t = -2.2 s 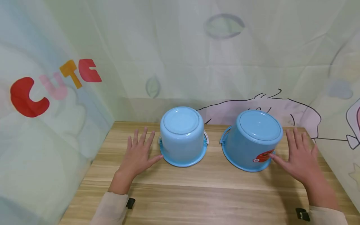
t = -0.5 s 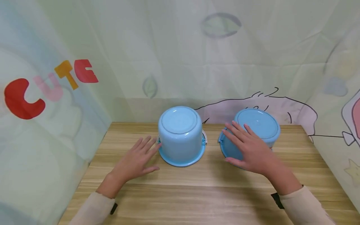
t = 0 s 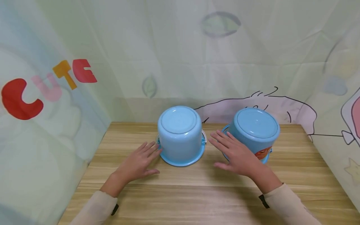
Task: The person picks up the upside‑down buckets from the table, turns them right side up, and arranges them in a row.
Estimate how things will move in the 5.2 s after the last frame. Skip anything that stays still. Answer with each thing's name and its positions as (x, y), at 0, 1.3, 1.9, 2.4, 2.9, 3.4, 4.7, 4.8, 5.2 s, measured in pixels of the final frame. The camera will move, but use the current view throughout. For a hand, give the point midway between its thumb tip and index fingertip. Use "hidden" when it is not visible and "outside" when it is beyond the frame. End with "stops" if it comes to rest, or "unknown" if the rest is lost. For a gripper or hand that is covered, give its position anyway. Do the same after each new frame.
left hand: (154, 160) (157, 160) (157, 161) (158, 161) (158, 160) (157, 161) (159, 154) stops
right hand: (204, 152) (195, 159) (193, 158) (193, 158) (193, 157) (192, 157) (198, 157) stops

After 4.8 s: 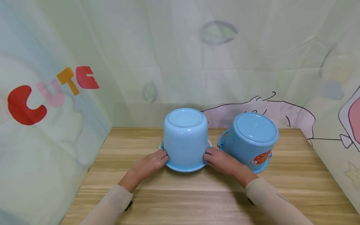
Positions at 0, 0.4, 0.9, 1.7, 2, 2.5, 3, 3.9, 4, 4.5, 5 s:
light blue bucket with white handle: (186, 141) (187, 139) (188, 135) (191, 128) (192, 126) (194, 121) (193, 117) (192, 111) stops
left hand: (159, 158) (160, 157) (159, 154) (159, 151) (159, 149) (159, 144) (157, 140) (156, 135) (156, 134) (156, 129) (158, 125)
right hand: (198, 161) (199, 160) (202, 156) (208, 152) (211, 150) (215, 144) (214, 142) (214, 143) (215, 141) (215, 138) (217, 133)

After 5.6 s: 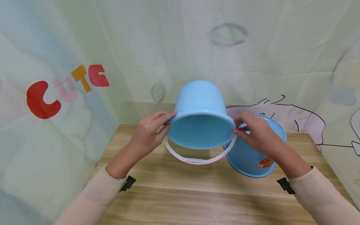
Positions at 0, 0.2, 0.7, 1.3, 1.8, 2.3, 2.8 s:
light blue bucket with white handle: (201, 116) (201, 119) (201, 125) (201, 131) (200, 134) (201, 137) (201, 141)
left hand: (168, 121) (169, 120) (170, 116) (171, 114) (173, 114) stops
right hand: (225, 129) (225, 127) (224, 124) (220, 119) (219, 119) (217, 119) (216, 120)

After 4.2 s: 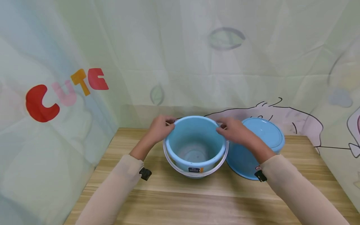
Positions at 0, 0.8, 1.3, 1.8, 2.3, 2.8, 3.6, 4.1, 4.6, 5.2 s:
light blue bucket with white handle: (196, 147) (195, 147) (195, 147) (195, 143) (194, 138) (194, 135) stops
left hand: (170, 122) (163, 133) (165, 138) (165, 134) (165, 129) (165, 126) (164, 125) (165, 121) (181, 126) (202, 140)
right hand: (209, 125) (214, 138) (212, 141) (211, 135) (209, 129) (208, 126) (208, 125) (218, 124) (236, 126) (253, 133)

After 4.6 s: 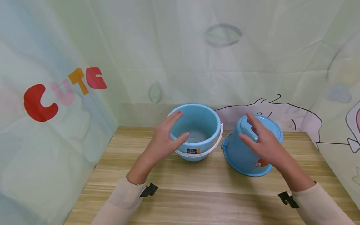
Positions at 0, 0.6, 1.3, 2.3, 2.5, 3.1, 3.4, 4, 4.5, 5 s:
left hand: (179, 124) (200, 138) (216, 155) (227, 169) (226, 168) (222, 166) stops
right hand: (235, 123) (251, 130) (273, 148) (267, 173) (265, 173) (259, 173) (259, 174) (258, 172) stops

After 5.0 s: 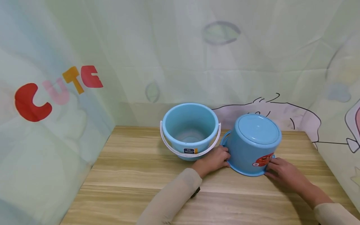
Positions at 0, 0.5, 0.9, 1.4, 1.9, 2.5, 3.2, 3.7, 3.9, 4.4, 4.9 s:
blue bucket with red sticker: (252, 144) (252, 145) (254, 144) (256, 144) (256, 142) (258, 137) (259, 134) (261, 135) (261, 134) (262, 136) (265, 140)
left hand: (219, 164) (220, 166) (220, 163) (221, 161) (222, 161) (227, 155) (229, 149) (231, 143) (230, 141) (232, 141) (235, 136)
right hand: (256, 171) (258, 172) (258, 172) (262, 170) (267, 170) (275, 163) (278, 157) (282, 154) (283, 151) (286, 145) (289, 140)

